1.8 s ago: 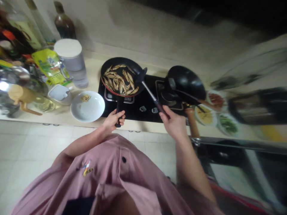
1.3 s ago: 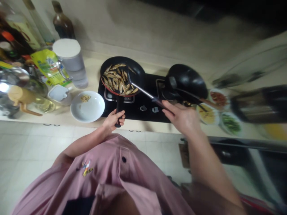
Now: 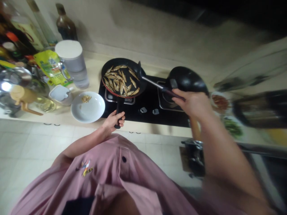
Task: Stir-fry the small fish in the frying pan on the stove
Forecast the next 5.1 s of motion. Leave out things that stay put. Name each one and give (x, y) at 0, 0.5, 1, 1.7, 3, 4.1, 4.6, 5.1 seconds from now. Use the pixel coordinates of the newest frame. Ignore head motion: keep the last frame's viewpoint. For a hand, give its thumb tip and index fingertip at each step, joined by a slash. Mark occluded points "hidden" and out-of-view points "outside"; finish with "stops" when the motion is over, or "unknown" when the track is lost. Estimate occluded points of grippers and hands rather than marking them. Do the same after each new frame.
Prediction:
black spatula with metal shaft: (156, 85) (151, 96) (162, 88) hidden (149, 99) (148, 103) (144, 100) (147, 106)
right hand: (173, 98)/(174, 90) (177, 113)/(176, 104) (182, 107)/(184, 99) unknown

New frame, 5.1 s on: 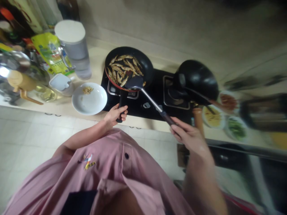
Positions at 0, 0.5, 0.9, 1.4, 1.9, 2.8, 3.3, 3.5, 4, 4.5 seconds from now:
black spatula with metal shaft: (152, 100) (146, 97) (152, 98) (159, 96) (152, 82) (139, 80) (136, 68) (137, 64) (139, 64) (139, 68)
batch of small fried fish: (123, 69) (123, 70) (123, 70) (125, 71) (124, 72) (125, 73) (128, 73) stops
right hand: (171, 125)/(171, 118) (165, 120)/(165, 112) (172, 124)/(173, 116) (174, 121)/(176, 114) (164, 105)/(166, 99) (158, 96)/(157, 88) (161, 73)/(156, 66) (163, 71)/(160, 63) (152, 80)/(153, 74) (152, 87)/(153, 80)

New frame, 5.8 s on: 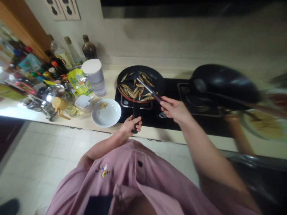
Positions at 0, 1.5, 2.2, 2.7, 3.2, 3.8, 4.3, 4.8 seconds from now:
black spatula with metal shaft: (146, 87) (152, 93) (158, 88) (152, 93) (171, 98) (172, 106) (185, 112) (184, 110)
right hand: (159, 102)/(159, 95) (169, 115)/(171, 108) (166, 103)/(167, 100) (167, 115)/(168, 108) (192, 126)/(194, 117) (199, 132)/(201, 124) (223, 143)/(222, 134) unknown

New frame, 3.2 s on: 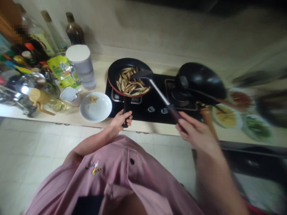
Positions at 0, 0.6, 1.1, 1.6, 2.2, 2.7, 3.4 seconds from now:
black spatula with metal shaft: (160, 93) (160, 100) (170, 106) (170, 105) (170, 103) (159, 87) (143, 81)
right hand: (176, 119)/(178, 111) (182, 124)/(182, 117) (199, 133)/(199, 125) unknown

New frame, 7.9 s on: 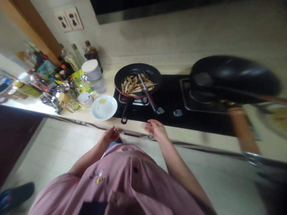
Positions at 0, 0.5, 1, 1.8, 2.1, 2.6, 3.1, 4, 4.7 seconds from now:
black spatula with metal shaft: (146, 90) (145, 87) (146, 89) (147, 93) (144, 93) (142, 91) (141, 90) (148, 93) (148, 98)
left hand: (115, 125)/(116, 128) (132, 109)/(129, 111) (134, 112)/(131, 112) stops
right hand: (149, 119)/(148, 121) (147, 101)/(150, 100) unknown

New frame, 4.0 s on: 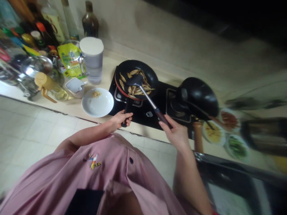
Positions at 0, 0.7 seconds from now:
right hand: (160, 121)/(163, 115) (159, 127)/(162, 121)

